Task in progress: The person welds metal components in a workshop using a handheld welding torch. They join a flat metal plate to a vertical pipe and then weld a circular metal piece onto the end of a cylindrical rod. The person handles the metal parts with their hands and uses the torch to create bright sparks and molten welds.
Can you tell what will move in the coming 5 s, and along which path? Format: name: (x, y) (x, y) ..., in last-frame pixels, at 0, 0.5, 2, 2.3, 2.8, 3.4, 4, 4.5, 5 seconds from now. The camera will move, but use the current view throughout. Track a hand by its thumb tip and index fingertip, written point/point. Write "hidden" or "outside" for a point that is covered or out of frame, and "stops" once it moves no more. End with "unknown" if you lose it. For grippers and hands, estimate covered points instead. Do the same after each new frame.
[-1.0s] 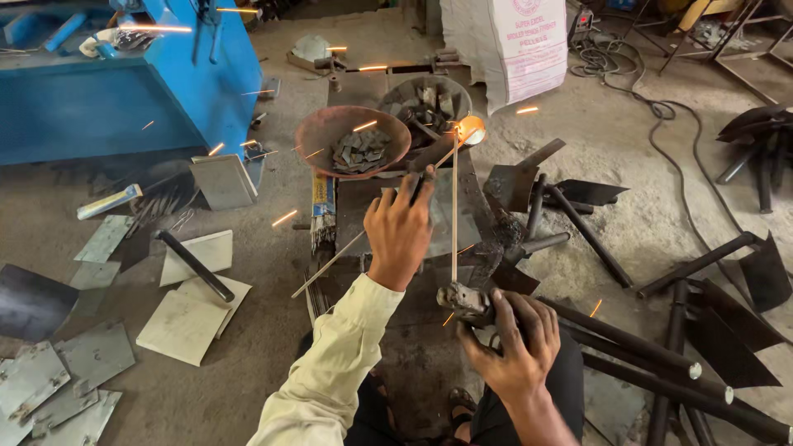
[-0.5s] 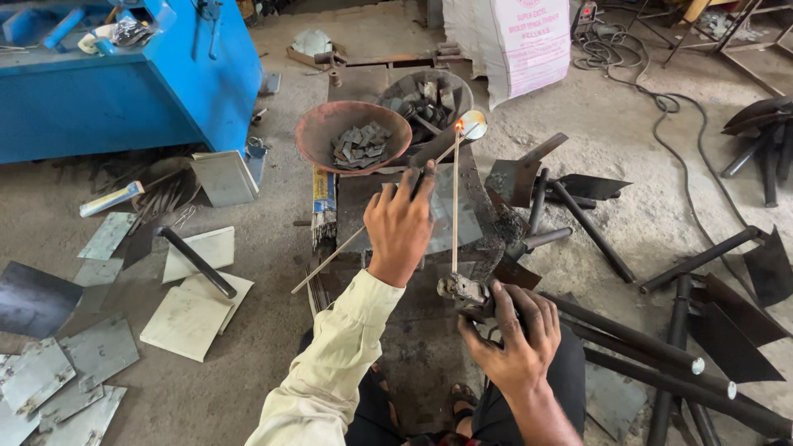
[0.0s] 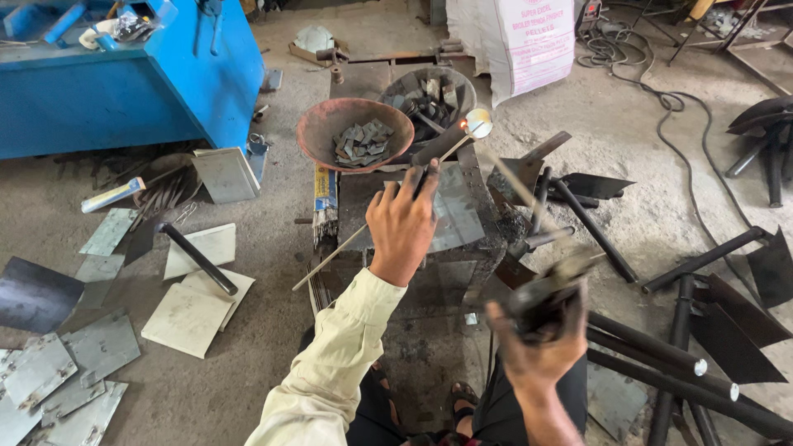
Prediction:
welding electrode holder with electrode: (540, 301) (497, 314) (493, 304) (493, 302) (498, 303) (642, 320) outside (629, 419) hidden
thin filler welding rod: (372, 222) (381, 217) (383, 215) (384, 215) (386, 216) (388, 218) (426, 213) (359, 297) (380, 352)
metal pipe with welded flat plate: (440, 145) (440, 145) (440, 145) (440, 145) (440, 145) (440, 145) (440, 145) (440, 145) (453, 157)
left hand: (421, 198)/(432, 159) (425, 201)/(433, 161) (425, 200)/(436, 159) (425, 203)/(436, 159) (422, 204)/(436, 161) (428, 203)/(441, 164) (411, 204)/(419, 188) (348, 269)/(349, 269) (370, 326)/(374, 320)
right hand: (497, 300)/(551, 274) (479, 313)/(516, 292) (480, 311)/(516, 285) (481, 309)/(515, 285) (479, 308)/(524, 283) (583, 327)/(654, 309) (645, 440)/(616, 435) (632, 383)/(634, 386) (446, 148)/(437, 150)

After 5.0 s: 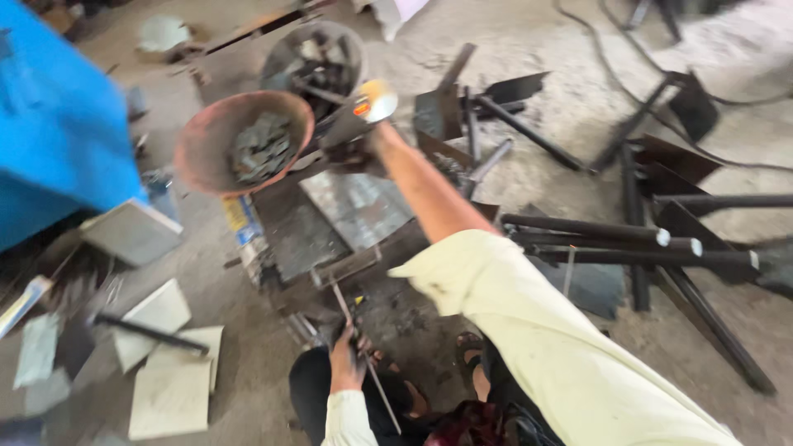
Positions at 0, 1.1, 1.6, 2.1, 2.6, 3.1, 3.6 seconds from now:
thin filler welding rod: (364, 354) (356, 332) (336, 271) (334, 216) stops
metal pipe with welded flat plate: (353, 134) (470, 82) (487, 139) (487, 139) hidden hidden hidden
left hand: (350, 324)/(353, 316) (343, 319)/(347, 320) (325, 275)/(323, 281) (351, 241)/(336, 223) (400, 300)/(397, 283) (405, 292)/(401, 279) outside/(564, 427)
right hand: (347, 123)/(340, 127) (518, 93)/(494, 78) (687, 344)/(698, 326) outside outside outside outside

